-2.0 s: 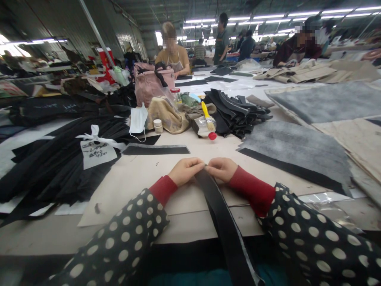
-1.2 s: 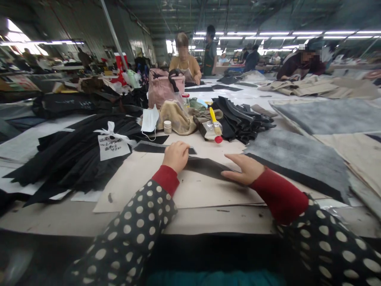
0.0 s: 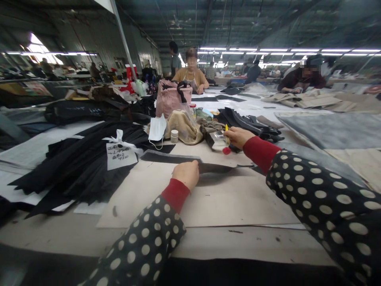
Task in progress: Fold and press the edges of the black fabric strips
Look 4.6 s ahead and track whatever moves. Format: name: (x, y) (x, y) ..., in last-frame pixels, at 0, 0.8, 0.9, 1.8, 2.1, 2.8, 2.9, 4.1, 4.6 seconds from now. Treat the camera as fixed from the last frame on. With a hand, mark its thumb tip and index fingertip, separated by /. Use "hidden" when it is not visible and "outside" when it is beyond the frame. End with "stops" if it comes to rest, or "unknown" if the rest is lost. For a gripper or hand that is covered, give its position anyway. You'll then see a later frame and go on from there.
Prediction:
curved black fabric strip: (214, 168) (216, 171) (216, 172) (222, 179) (219, 178) (219, 177) (220, 177) (220, 181) (219, 184)
yellow-handled brush: (227, 133) (229, 117) (225, 121) (235, 111) (248, 121) (236, 148) (239, 147) (221, 151) (213, 152)
left hand: (198, 167)/(196, 169) (197, 170)/(196, 171) (198, 170)/(197, 171) (211, 174)/(211, 180) (210, 176)/(211, 181) (208, 178)/(210, 182) (208, 178)/(210, 182) (208, 172)/(210, 180) (207, 170)/(210, 178)
right hand: (229, 139)/(224, 136) (226, 115)/(228, 115) (222, 118)/(224, 118) (233, 108)/(236, 108) (245, 115)/(246, 117) (232, 147)/(232, 146) (235, 146)/(238, 146) (217, 150)/(218, 150) (210, 147)/(209, 146)

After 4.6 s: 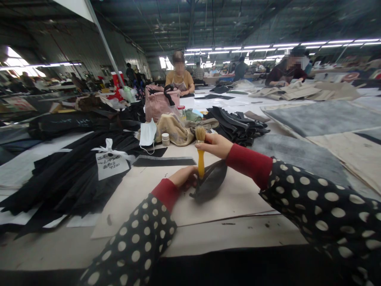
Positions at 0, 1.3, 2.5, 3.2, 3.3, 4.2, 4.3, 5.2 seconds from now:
curved black fabric strip: (211, 181) (202, 186) (218, 224) (214, 204) (212, 200) (215, 197) stops
yellow-handled brush: (201, 151) (321, 150) (341, 248) outside (322, 283) (262, 217) (261, 221) (233, 255)
left hand: (198, 169)/(202, 176) (194, 162)/(184, 142) (165, 218)/(172, 212) (176, 231)/(183, 217) (180, 236)/(187, 221) (183, 231)/(192, 217) stops
right hand: (196, 146)/(196, 146) (326, 138)/(319, 140) (343, 263)/(339, 246) outside outside (264, 227)/(257, 215) (260, 232)/(253, 220) (237, 267)/(230, 251)

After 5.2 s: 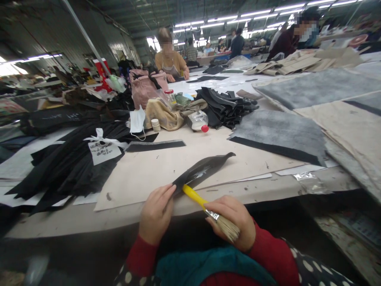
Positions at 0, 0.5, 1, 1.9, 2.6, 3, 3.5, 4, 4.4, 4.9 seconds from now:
yellow-handled brush: (210, 211) (213, 215) (205, 216) (241, 199) (264, 173) (261, 127) (207, 125) (195, 134) (195, 131) (187, 103)
left hand: (171, 199)/(177, 187) (171, 199)/(178, 188) (171, 200)/(177, 188) (172, 200)/(178, 188) (172, 200)/(178, 188) (170, 197)/(177, 186) (165, 192)/(170, 182) (164, 193)/(169, 183) stops
right hand: (213, 219)/(207, 207) (218, 222)/(213, 209) (208, 226)/(201, 214) (244, 208)/(238, 196) (272, 173)/(267, 170) (262, 137)/(257, 126) (216, 134)/(205, 131) (202, 139)/(194, 138) (203, 137)/(195, 136) (193, 113)/(184, 107)

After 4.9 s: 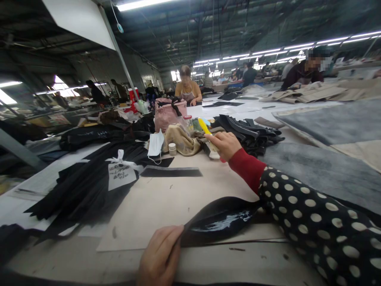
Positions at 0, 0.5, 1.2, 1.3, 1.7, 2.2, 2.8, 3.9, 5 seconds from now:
curved black fabric strip: (221, 220) (222, 220) (227, 233) (229, 235) (240, 235) (239, 224) (236, 221) (235, 223) (244, 232)
left hand: (176, 244)/(183, 231) (178, 242)/(185, 228) (173, 234)/(180, 224) (171, 235)/(177, 223) (236, 239)/(231, 215) (239, 241)/(230, 214) (238, 242)/(231, 214) (221, 247)/(210, 215) (198, 237)/(196, 211)
right hand: (214, 143)/(205, 136) (224, 158)/(219, 155) (251, 210)/(236, 207) (255, 213)/(239, 208) (256, 230)/(237, 217) (252, 225)/(234, 213) (238, 232)/(228, 212) (255, 231)/(247, 205) (287, 225)/(272, 199)

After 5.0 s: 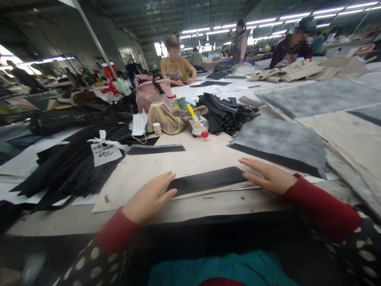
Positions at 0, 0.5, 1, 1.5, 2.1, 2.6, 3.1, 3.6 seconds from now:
curved black fabric strip: (207, 180) (206, 175) (204, 164) (201, 163) (201, 147) (168, 116) (163, 130) (159, 137)
left hand: (176, 191)/(176, 175) (168, 190)/(173, 181) (169, 169)/(171, 163) (170, 166)/(168, 160) (170, 157)/(170, 158) (174, 160)/(178, 160) (175, 163)/(180, 162) (180, 169)/(184, 168)
right hand: (245, 177)/(239, 162) (245, 170)/(237, 165) (235, 164)/(231, 157) (233, 161)/(236, 163) (238, 149)/(236, 149) (201, 122)/(204, 122) unknown

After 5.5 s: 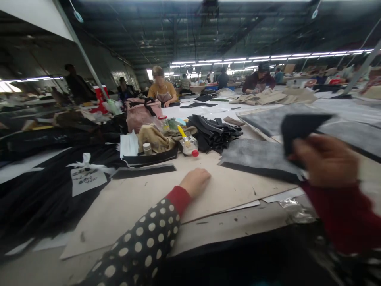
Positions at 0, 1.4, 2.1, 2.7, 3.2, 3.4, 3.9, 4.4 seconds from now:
black fabric strip: hidden (190, 178) (200, 190) (199, 192) stops
gray-and-black fabric strip: (143, 171) (143, 171) (143, 171) (143, 171) (143, 171) (143, 171) (143, 171) (196, 185)
left hand: (207, 179)/(211, 179) (174, 185)/(174, 172) (165, 197)/(168, 182) (166, 198)/(170, 185) (167, 196)/(170, 184) (168, 196)/(170, 184) (168, 196)/(171, 191) (162, 196)/(166, 196)

